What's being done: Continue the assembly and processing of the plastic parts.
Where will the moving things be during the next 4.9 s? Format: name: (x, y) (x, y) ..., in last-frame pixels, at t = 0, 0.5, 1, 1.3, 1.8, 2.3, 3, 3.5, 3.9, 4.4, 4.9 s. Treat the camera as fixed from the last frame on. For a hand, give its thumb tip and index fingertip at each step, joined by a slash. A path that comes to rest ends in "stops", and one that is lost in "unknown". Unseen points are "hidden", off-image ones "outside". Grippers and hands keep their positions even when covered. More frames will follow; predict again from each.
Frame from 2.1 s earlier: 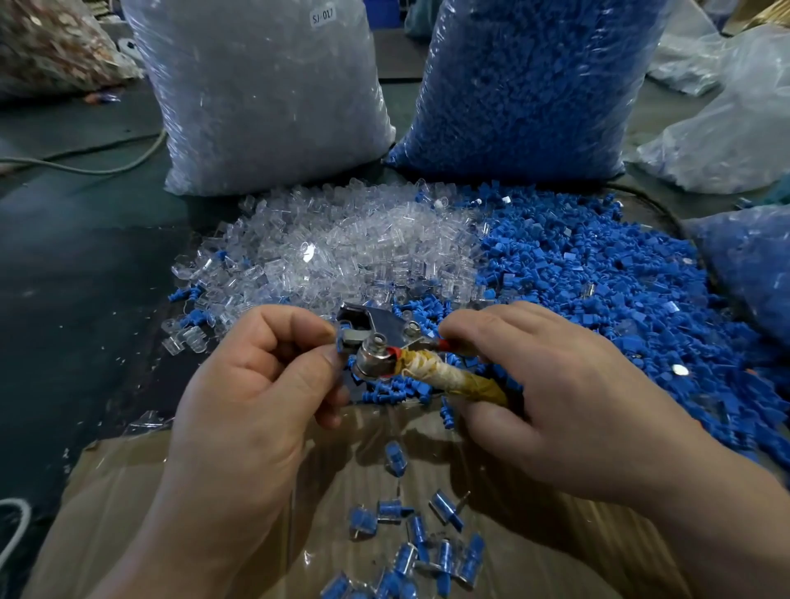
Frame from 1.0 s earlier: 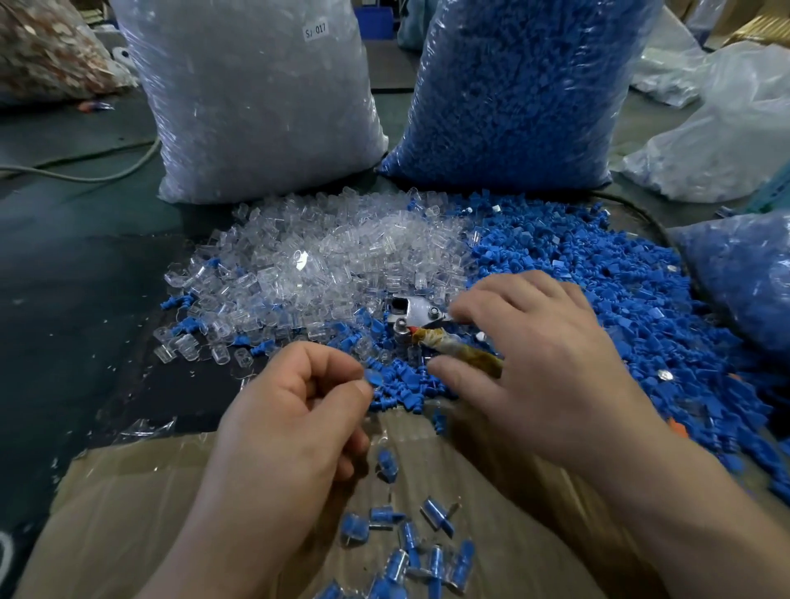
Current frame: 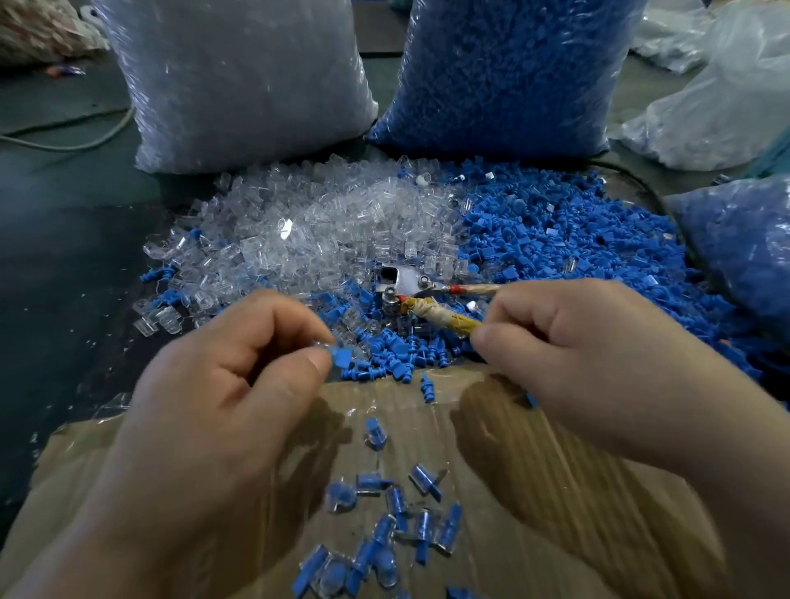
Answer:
pliers with red and yellow taped handles: (438, 303) (438, 303) (438, 303) (438, 303) (438, 303) (438, 303) (438, 303) (438, 303) (432, 306) (429, 268) (402, 337)
small blue and clear plastic part: (337, 356) (381, 445) hidden hidden hidden hidden hidden hidden hidden hidden hidden
small blue and clear plastic part: hidden hidden hidden hidden (301, 327) (356, 348) (363, 370) (375, 354) (340, 343) (328, 325) (319, 327)
left hand: (322, 361)/(340, 345) (385, 461)/(380, 443) (267, 350)/(254, 329) (282, 368)/(269, 356) (293, 338)/(304, 305) (358, 388)/(355, 306) (363, 393)/(375, 311) (372, 376)/(364, 338) (347, 371)/(343, 344) (326, 348)/(327, 323) (318, 348)/(326, 315)
right hand: (469, 331)/(504, 372) (395, 376)/(428, 372) (396, 353)/(404, 370) (377, 348)/(383, 367) (403, 316)/(394, 321) (362, 355)/(353, 346) (371, 379)/(370, 372) (391, 356)/(361, 309) (440, 338)/(447, 270) (462, 322)/(452, 259) (443, 378)/(410, 299)

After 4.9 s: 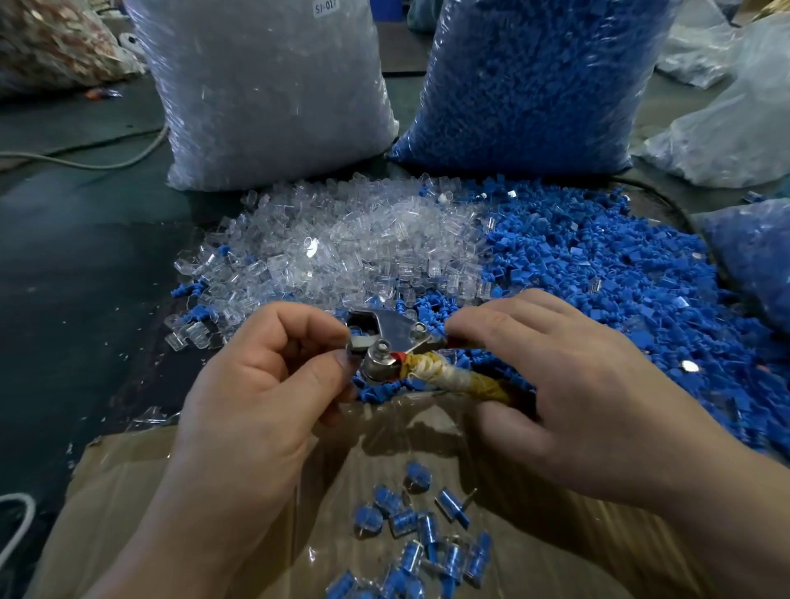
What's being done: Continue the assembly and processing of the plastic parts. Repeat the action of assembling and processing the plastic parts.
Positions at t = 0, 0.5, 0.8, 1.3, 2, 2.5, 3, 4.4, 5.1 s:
pliers with red and yellow taped handles: (431, 361) (436, 362) (459, 324) (468, 319) stops
small blue and clear plastic part: (349, 350) (350, 349) (382, 380) (403, 372) (404, 411) hidden hidden hidden hidden
small blue and clear plastic part: hidden hidden hidden hidden hidden hidden hidden (389, 396) (401, 382)
left hand: (349, 371)/(356, 338) (368, 362)/(350, 337) (369, 388)/(378, 360) (409, 386)/(409, 363) (404, 409)/(400, 400) (397, 403)/(377, 371) (387, 394)/(389, 348) (383, 398)/(386, 379) (406, 387)/(396, 370)
right hand: (471, 403)/(436, 321) (465, 402)/(440, 339) (461, 360)/(476, 294) (407, 392)/(415, 397) (418, 396)/(453, 431) (403, 404)/(436, 400) (400, 373)/(427, 376) (432, 352)/(447, 374) (401, 386)/(398, 389)

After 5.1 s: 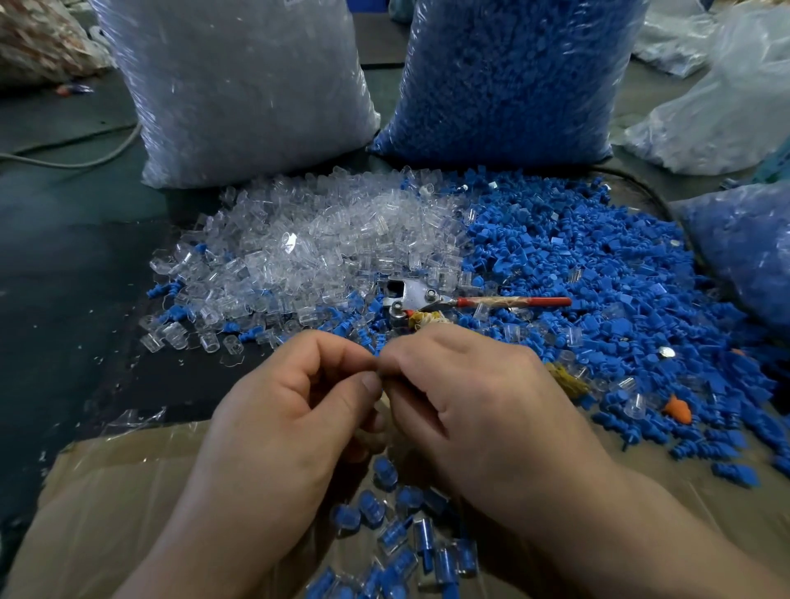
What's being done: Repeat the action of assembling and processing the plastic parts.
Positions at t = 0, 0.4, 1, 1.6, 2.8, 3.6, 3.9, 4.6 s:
pliers with red and yellow taped handles: (444, 306) (444, 306) (449, 275) (404, 343) (437, 317) (443, 299) stops
small blue and clear plastic part: (380, 377) (368, 374) (346, 357) (320, 333) (333, 355) (380, 371) (384, 369) hidden
left hand: (385, 382)/(376, 365) (370, 381)/(359, 365) (347, 372)/(344, 358) (309, 348)/(315, 332) (323, 360)/(329, 344) (366, 356)/(378, 348) (385, 355)/(378, 392) (407, 468)/(393, 452)
right hand: (380, 380)/(378, 384) (422, 358)/(413, 290) (477, 319)/(478, 258) (459, 394)/(422, 309) (449, 356)/(461, 294) (391, 383)/(406, 392) (380, 384)/(413, 420) (412, 366)/(423, 348)

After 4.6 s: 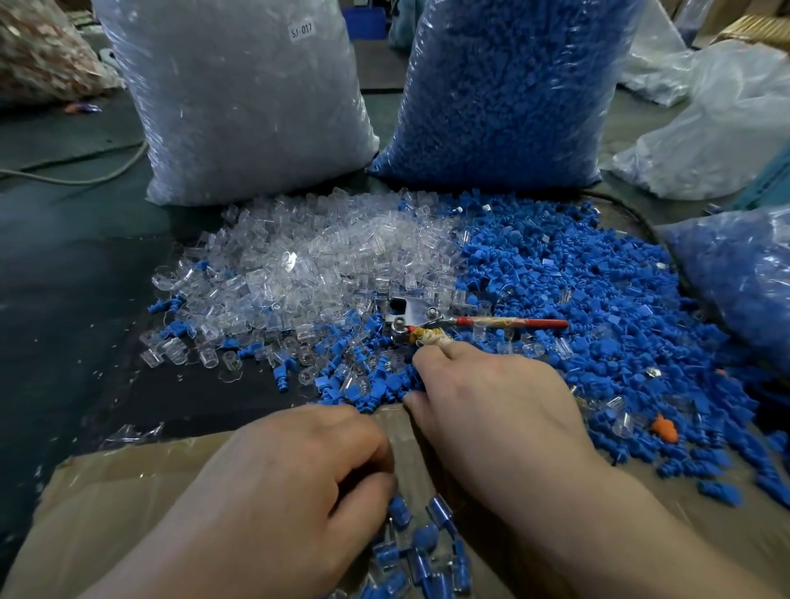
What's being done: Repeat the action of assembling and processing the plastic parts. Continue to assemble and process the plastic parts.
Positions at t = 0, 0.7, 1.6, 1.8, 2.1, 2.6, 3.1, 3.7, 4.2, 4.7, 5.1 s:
pliers with red and yellow taped handles: (442, 327) (442, 327) (442, 327) (442, 327) (442, 327) (442, 327) (442, 327) (437, 311) (407, 362) (410, 369) (423, 363)
small blue and clear plastic part: hidden hidden (344, 363) (352, 360) (369, 375) (375, 383) (354, 377) (341, 359) (322, 349) (321, 354) (310, 348)
left hand: (400, 483)/(387, 468) (355, 402)/(351, 390) (351, 379)/(360, 343) (352, 371)/(355, 333) (354, 378)/(355, 344) (375, 393)/(380, 377) (351, 389)/(350, 365) (338, 375)/(336, 353) (318, 372)/(324, 344) (318, 376)/(321, 345) (307, 359)/(306, 344)
right hand: (407, 382)/(417, 365) (421, 377)/(419, 391) (396, 373)/(384, 370) (383, 384)/(370, 377) (381, 383)/(366, 370) (383, 400)/(363, 375) (419, 371)/(410, 296) (456, 353)/(456, 289) (442, 411)/(404, 324) (419, 410)/(406, 362) (427, 402)/(420, 350)

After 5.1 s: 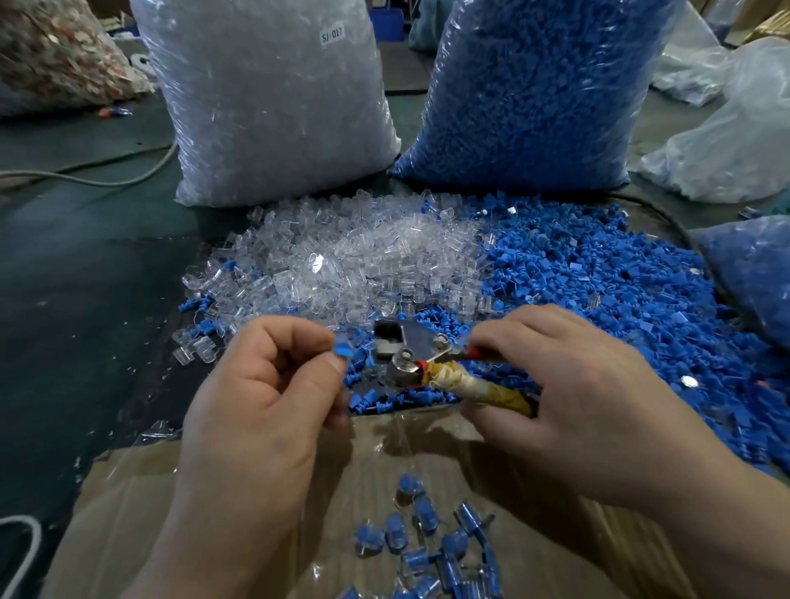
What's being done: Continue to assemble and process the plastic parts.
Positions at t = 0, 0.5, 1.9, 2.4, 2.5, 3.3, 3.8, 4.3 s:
pliers with red and yellow taped handles: (453, 368) (459, 341) (462, 333) stops
small blue and clear plastic part: (342, 351) (398, 393) hidden hidden hidden hidden hidden hidden
small blue and clear plastic part: hidden hidden hidden hidden hidden (368, 361) (402, 367) (411, 382)
left hand: (338, 361)/(340, 346) (396, 398)/(402, 378) (443, 502)/(433, 447) (408, 408)/(385, 344) (405, 408)/(398, 358) (369, 369)/(368, 359) (418, 421)/(404, 370) (431, 420)/(417, 367)
right hand: (459, 407)/(450, 355) (441, 368)/(451, 330) (420, 404)/(448, 389) (410, 396)/(399, 360) (418, 400)/(398, 371) (420, 365)/(417, 377) (424, 369)/(416, 367) (420, 377)/(408, 377)

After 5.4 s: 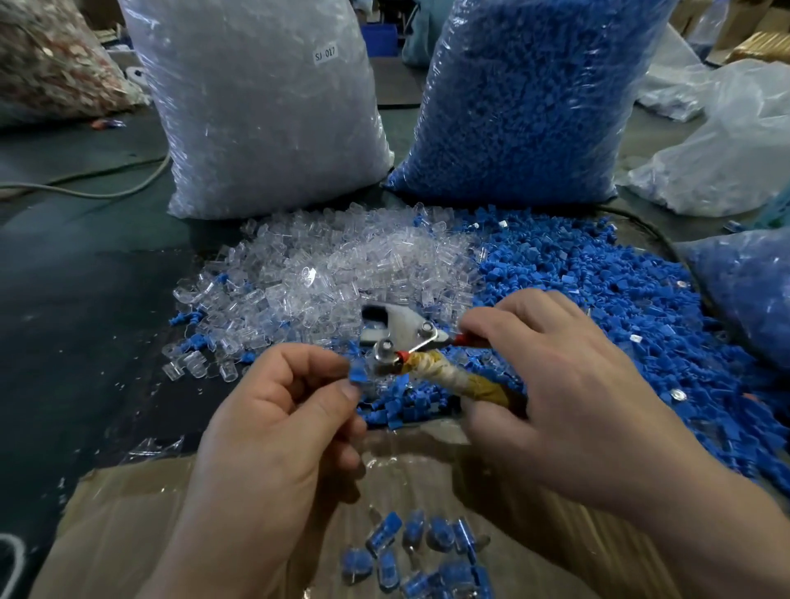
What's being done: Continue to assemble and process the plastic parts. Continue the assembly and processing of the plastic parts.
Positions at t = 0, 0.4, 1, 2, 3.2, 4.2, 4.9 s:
pliers with red and yellow taped handles: (433, 354) (430, 381) (434, 389) (464, 352) stops
small blue and clear plastic part: (358, 373) (346, 366) (348, 369) (395, 395) hidden hidden hidden
left hand: (359, 389)/(357, 372) (335, 393)/(346, 370) (342, 385)/(342, 369) (384, 385)/(394, 386) (434, 514)/(406, 506) (394, 421)/(394, 401) (383, 409)/(388, 394)
right hand: (465, 404)/(453, 333) (469, 432)/(432, 349) (449, 435)/(440, 398) (424, 405)/(412, 403) (412, 459)/(426, 464) (393, 402)/(392, 405) (391, 397)/(382, 395)

